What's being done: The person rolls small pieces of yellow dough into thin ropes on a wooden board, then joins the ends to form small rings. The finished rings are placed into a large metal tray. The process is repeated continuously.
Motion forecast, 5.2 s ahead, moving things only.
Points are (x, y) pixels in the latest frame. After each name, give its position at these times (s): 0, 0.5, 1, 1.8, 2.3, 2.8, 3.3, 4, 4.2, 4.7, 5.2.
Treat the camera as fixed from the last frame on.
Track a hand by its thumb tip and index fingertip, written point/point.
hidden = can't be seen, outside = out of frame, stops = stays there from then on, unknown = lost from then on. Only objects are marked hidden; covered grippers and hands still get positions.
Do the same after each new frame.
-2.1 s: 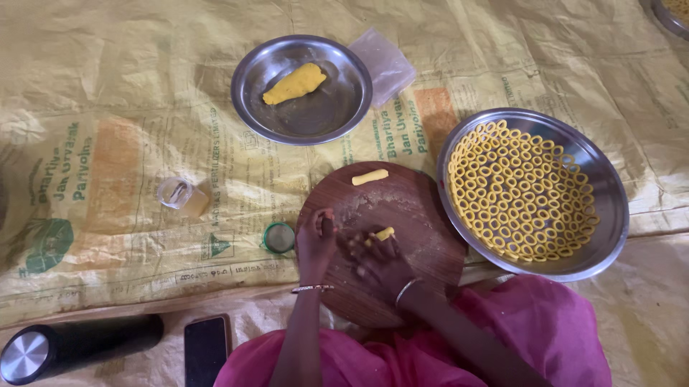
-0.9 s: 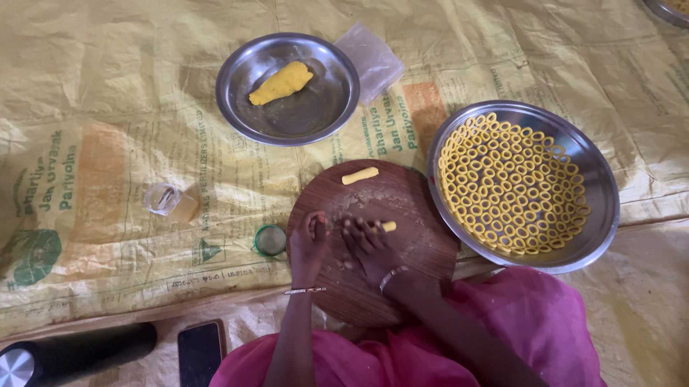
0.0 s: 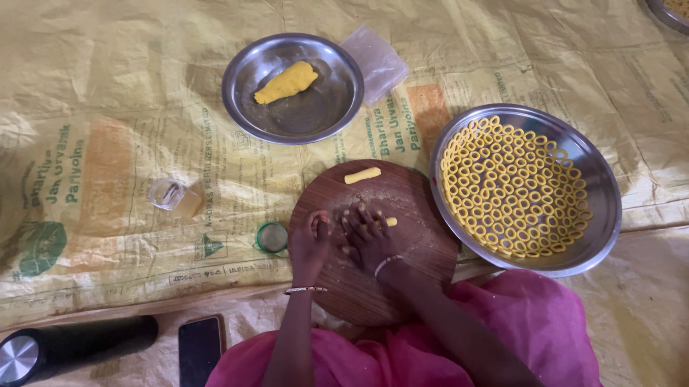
right hand: (346, 249)/(345, 220) (349, 260)/(347, 227) (352, 270)/(353, 236) (362, 269)/(360, 240) (354, 272)/(358, 237) (352, 258)/(358, 223) (351, 246)/(358, 212) (362, 269)/(367, 234) (358, 255)/(364, 220) (379, 252)/(378, 227) (359, 235)/(366, 204)

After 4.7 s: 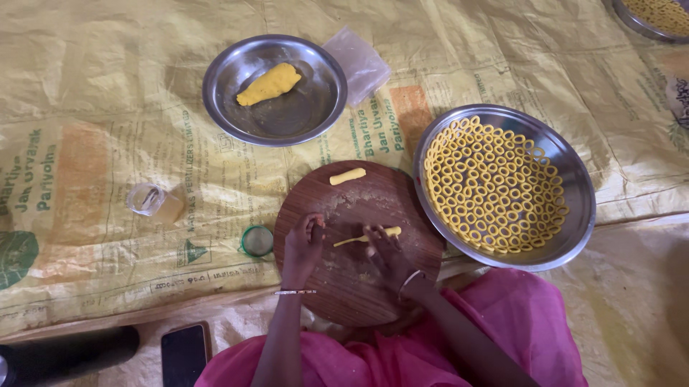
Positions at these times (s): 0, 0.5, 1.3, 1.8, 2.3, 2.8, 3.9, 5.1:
yellow dough rope: (371, 236) (369, 222) (373, 236) (376, 233) stops
right hand: (369, 254)/(367, 229) (349, 237)/(354, 207) (360, 277)/(364, 241) (362, 266)/(365, 231) (359, 257)/(363, 223) (363, 260)/(369, 226) (368, 268)/(372, 235) (372, 255)/(377, 225)

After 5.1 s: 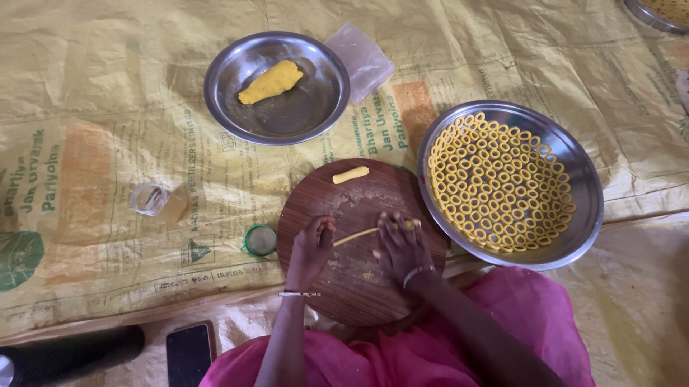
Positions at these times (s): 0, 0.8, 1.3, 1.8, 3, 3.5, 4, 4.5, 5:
yellow dough rope: (380, 228) (409, 226) (428, 216) (436, 202) stops
left hand: (330, 226)/(331, 218) (340, 238)/(339, 228) (350, 244)/(352, 242) (353, 237)/(354, 234) (361, 236)/(359, 234) (365, 243)/(360, 232) (346, 228)/(342, 226) (355, 233)/(355, 230) (361, 233)/(364, 225)
right hand: (375, 253)/(381, 222) (389, 249)/(378, 236) (362, 256)/(365, 240) (373, 255)/(368, 243) (380, 247)/(367, 232) (376, 244)/(369, 231) (373, 242)/(371, 234) (371, 235)/(368, 225) (378, 232)/(371, 224)

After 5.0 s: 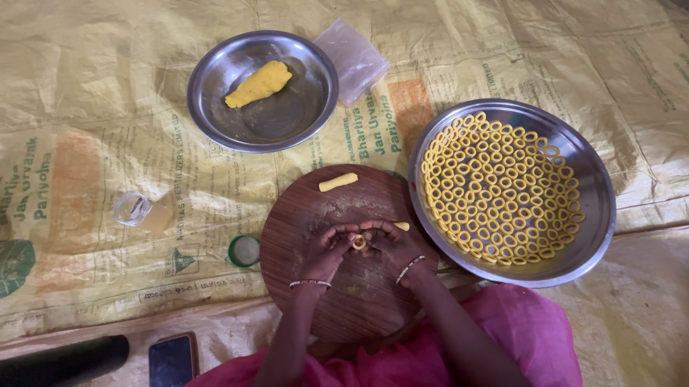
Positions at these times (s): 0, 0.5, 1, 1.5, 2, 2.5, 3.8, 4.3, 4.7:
small yellow dough ring: (358, 243) (359, 244) (361, 244) (361, 243) (363, 242) (363, 240) (363, 224) hidden hidden
left hand: (353, 236)/(357, 228) (351, 238)/(355, 230) (357, 239)/(358, 230) (358, 239)/(355, 223) (353, 238)/(355, 225) (353, 237)/(356, 224) (354, 231)/(353, 213) (354, 234)/(349, 212) (352, 234)/(347, 213)
right hand: (370, 236)/(364, 227) (370, 236)/(362, 228) (370, 235)/(364, 227) (371, 234)/(364, 227) (372, 234)/(363, 226) (372, 233)/(364, 225) (369, 230)/(370, 225) (432, 180)/(433, 180) (430, 180)/(432, 176)

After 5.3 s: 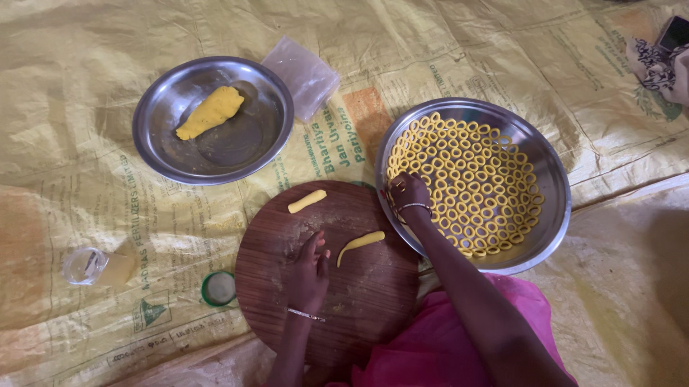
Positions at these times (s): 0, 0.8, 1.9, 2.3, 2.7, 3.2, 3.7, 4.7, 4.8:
yellow dough rope: (361, 241) (361, 241) (317, 292) (315, 274) (315, 294) (318, 294) (323, 288) (328, 283) (327, 273)
left hand: (328, 253)/(320, 231) (322, 254)/(319, 234) (289, 243)/(286, 230) (292, 239)/(288, 225) (290, 239)/(286, 224) (292, 239)/(289, 225) (296, 239)/(291, 225) (299, 240)/(296, 226) (300, 240)/(298, 227)
right hand: (395, 187)/(394, 184) (373, 231)/(366, 219) (345, 276)/(335, 255) (324, 277)/(316, 242) (330, 314)/(329, 268) (329, 309)/(328, 265) (333, 298)/(330, 257) (336, 302)/(336, 259) (327, 279)/(326, 241)

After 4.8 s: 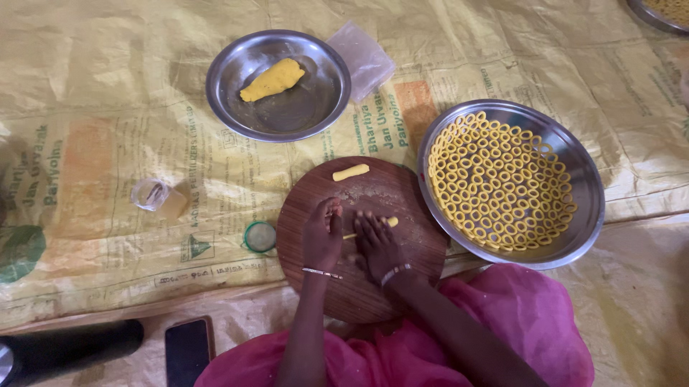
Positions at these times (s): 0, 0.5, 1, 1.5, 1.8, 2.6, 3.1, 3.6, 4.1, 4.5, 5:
left hand: (338, 210)/(338, 199) (336, 214)/(336, 199) (336, 213)/(335, 201) (331, 215)/(330, 203) (333, 215)/(332, 204) (335, 214)/(333, 203) (331, 215)/(332, 203) (332, 216)/(333, 202) (335, 226)/(336, 217) (351, 238)/(347, 236) (354, 239)/(352, 239)
right hand: (352, 255)/(358, 219) (359, 272)/(364, 231) (361, 283)/(369, 241) (374, 238)/(367, 210) (362, 257)/(365, 222) (368, 266)/(371, 228) (382, 249)/(379, 219) (357, 234)/(359, 202) (389, 249)/(382, 230) (380, 247)/(374, 236) (364, 254)/(363, 241)

